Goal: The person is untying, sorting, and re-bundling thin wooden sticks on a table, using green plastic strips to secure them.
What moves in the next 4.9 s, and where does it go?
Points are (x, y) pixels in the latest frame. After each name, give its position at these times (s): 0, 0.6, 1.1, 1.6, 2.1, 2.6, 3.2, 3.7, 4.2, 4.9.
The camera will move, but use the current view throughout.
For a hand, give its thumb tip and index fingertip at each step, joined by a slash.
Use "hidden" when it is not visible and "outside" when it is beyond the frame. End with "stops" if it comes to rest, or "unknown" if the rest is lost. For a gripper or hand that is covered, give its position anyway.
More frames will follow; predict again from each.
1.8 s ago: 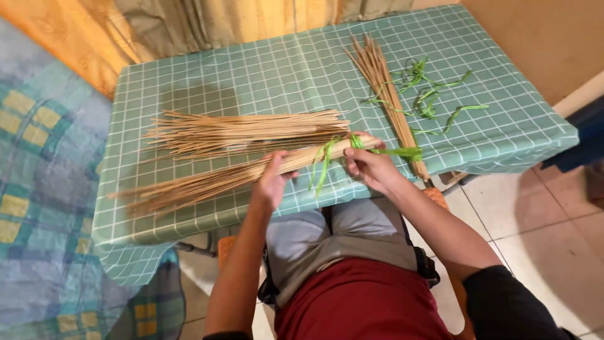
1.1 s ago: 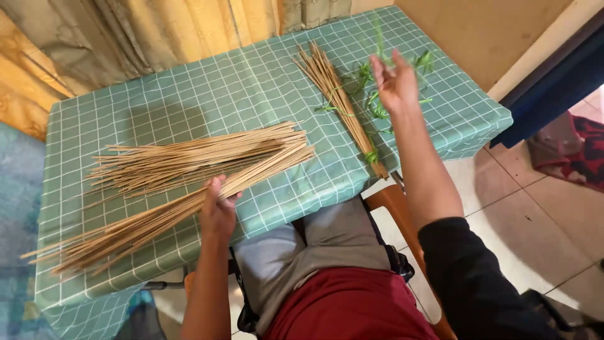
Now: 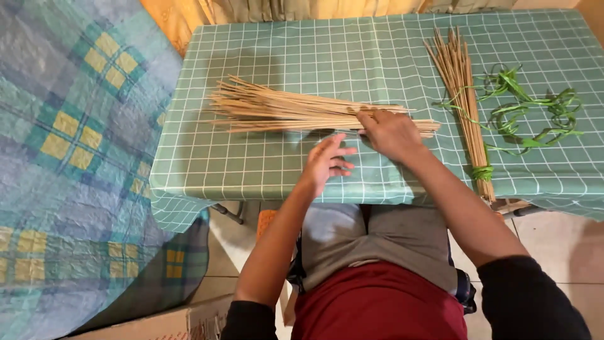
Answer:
bundle of wooden sticks: (468, 115) (468, 115) (469, 101) (464, 105) (380, 85) (300, 149) (299, 149) (304, 149) (316, 154) (295, 154)
green plastic strip: (482, 173) (482, 173) hidden hidden hidden (398, 151) (398, 151) (399, 145) (412, 148) (431, 108)
left hand: (337, 139)/(344, 136) (334, 136)/(345, 141) (336, 139)/(346, 145) (339, 141)/(349, 147) (339, 143)/(346, 145) (332, 140)/(339, 140) (336, 142)/(342, 139) (328, 141)/(337, 138) (328, 145)/(338, 141) (315, 142)/(322, 138)
right hand: (363, 129)/(359, 117) (359, 128)/(359, 105) (459, 132)/(478, 128) (463, 144)/(477, 140) (407, 147)/(415, 132) (390, 158)/(398, 137) (408, 149)/(406, 146) (434, 150)/(437, 136) (399, 158)/(446, 124) (499, 100)/(505, 100)

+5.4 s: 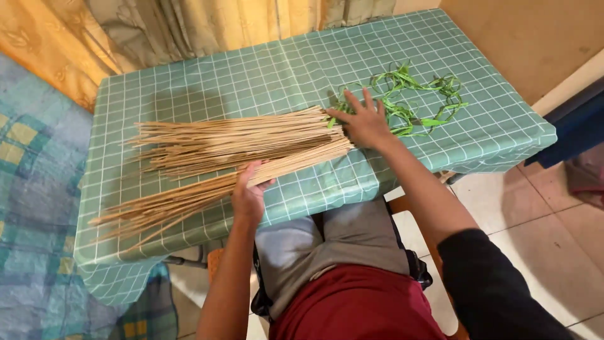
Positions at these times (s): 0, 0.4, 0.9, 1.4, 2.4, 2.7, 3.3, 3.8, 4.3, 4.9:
bundle of wooden sticks: (229, 183) (228, 183) (231, 175) (243, 118) (226, 130) hidden hidden hidden hidden hidden
green plastic strip: (342, 109) (354, 82) (357, 103) stops
left hand: (251, 170)/(259, 164) (254, 165)/(263, 160) (257, 163)/(262, 159) (252, 168)/(265, 158) (244, 174)/(257, 169) (252, 174)/(263, 168) (263, 173)/(272, 168) (259, 172)/(270, 175) (257, 174)/(258, 178) (244, 172)/(263, 185)
right hand: (347, 127)/(327, 113) (361, 104)/(360, 83) (276, 179)/(261, 163) (277, 130)/(265, 117) (291, 130)/(286, 123) (312, 136)/(314, 138) (334, 149)/(321, 144) (302, 185)/(291, 179) (315, 181)/(310, 177) (299, 192)/(297, 182)

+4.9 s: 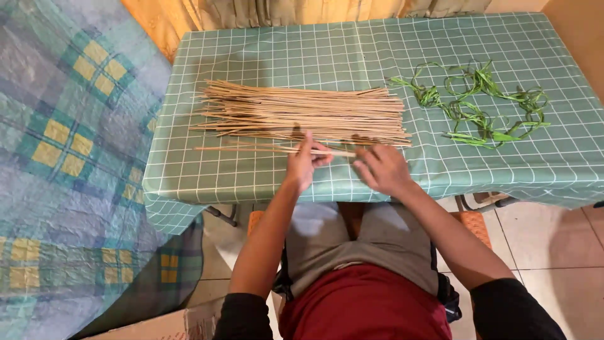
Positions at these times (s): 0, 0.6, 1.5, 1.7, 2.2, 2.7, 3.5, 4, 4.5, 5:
left hand: (308, 134)/(322, 150) (289, 131)/(309, 145) (299, 132)/(318, 149) (301, 131)/(322, 151) (303, 135)/(319, 142) (306, 137)/(319, 149) (309, 133)/(323, 135) (310, 135)/(315, 138) (313, 136)/(321, 137) (309, 136)/(318, 133)
right hand: (358, 162)/(358, 153) (373, 150)/(376, 128) (359, 157)/(354, 148) (369, 155)/(363, 152) (374, 150)/(372, 143) (384, 159)/(380, 141) (398, 147)/(391, 133) (382, 154)/(370, 142) (364, 153)/(366, 141) (400, 163)/(409, 136)

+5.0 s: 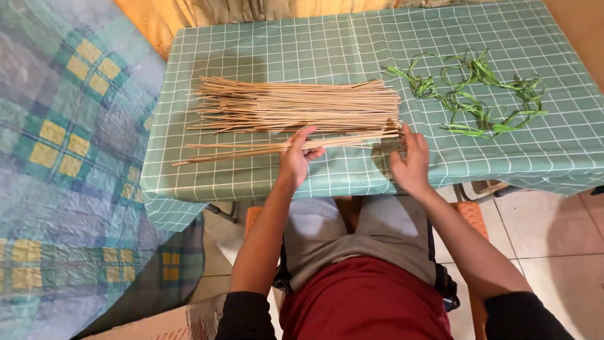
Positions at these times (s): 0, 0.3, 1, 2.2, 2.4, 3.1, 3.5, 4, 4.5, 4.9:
left hand: (303, 130)/(312, 126) (303, 131)/(315, 130) (305, 130)/(324, 140) (305, 130)/(322, 146) (303, 129)/(320, 145) (309, 132)/(322, 146) (304, 130)/(320, 146) (301, 129)/(318, 144) (301, 131)/(319, 140) (302, 130)/(318, 133)
right hand: (395, 155)/(404, 127) (385, 162)/(393, 130) (385, 153)/(386, 146) (390, 145)/(386, 142) (398, 147)/(393, 137) (382, 155)/(371, 143) (395, 141)/(394, 137) (397, 146)/(398, 138) (427, 134)/(426, 134) (433, 133)/(431, 132)

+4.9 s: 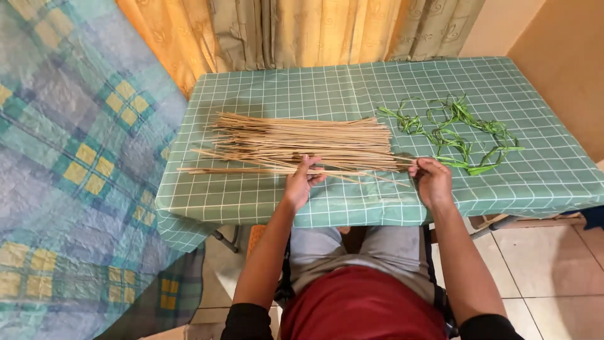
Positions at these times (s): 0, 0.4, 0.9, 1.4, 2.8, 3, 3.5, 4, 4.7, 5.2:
small handful of wooden sticks: (274, 168) (276, 166) (275, 166) (274, 170) (280, 172) (286, 175) (278, 171) (281, 177) stops
left hand: (304, 155)/(318, 159) (308, 154)/(323, 160) (305, 152)/(318, 157) (305, 155)/(310, 159) (307, 157)/(320, 165) (311, 159)/(332, 165) (316, 160)/(324, 155) (309, 162)/(324, 169) (314, 163)/(326, 174) (321, 165)/(328, 176)
right hand: (420, 161)/(418, 160) (422, 159)/(419, 157) (407, 162)/(405, 161) (398, 160)/(400, 155) (375, 174)/(367, 167) (376, 175)/(370, 170) (373, 176)/(367, 171) (365, 184)/(365, 182) (365, 194)/(365, 193) (392, 177)/(389, 176)

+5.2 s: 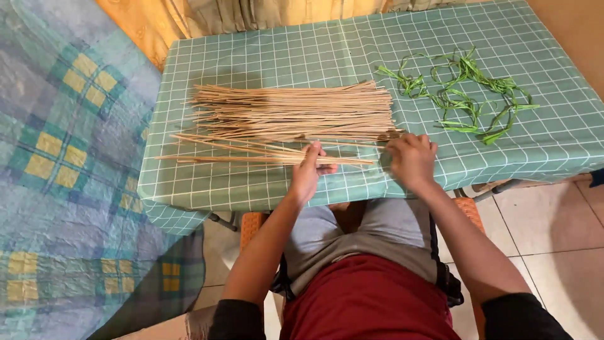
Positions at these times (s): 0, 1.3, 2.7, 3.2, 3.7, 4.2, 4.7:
left hand: (314, 143)/(322, 154) (305, 142)/(317, 149) (308, 139)/(320, 136) (306, 143)/(317, 144) (306, 140)/(321, 147) (316, 142)/(317, 133) (316, 144)/(319, 135)
right hand: (392, 150)/(389, 149) (378, 152)/(372, 140) (442, 119)/(439, 120) (406, 132)/(409, 132) (395, 137)/(403, 136) (387, 148)/(383, 142) (396, 142)/(394, 142)

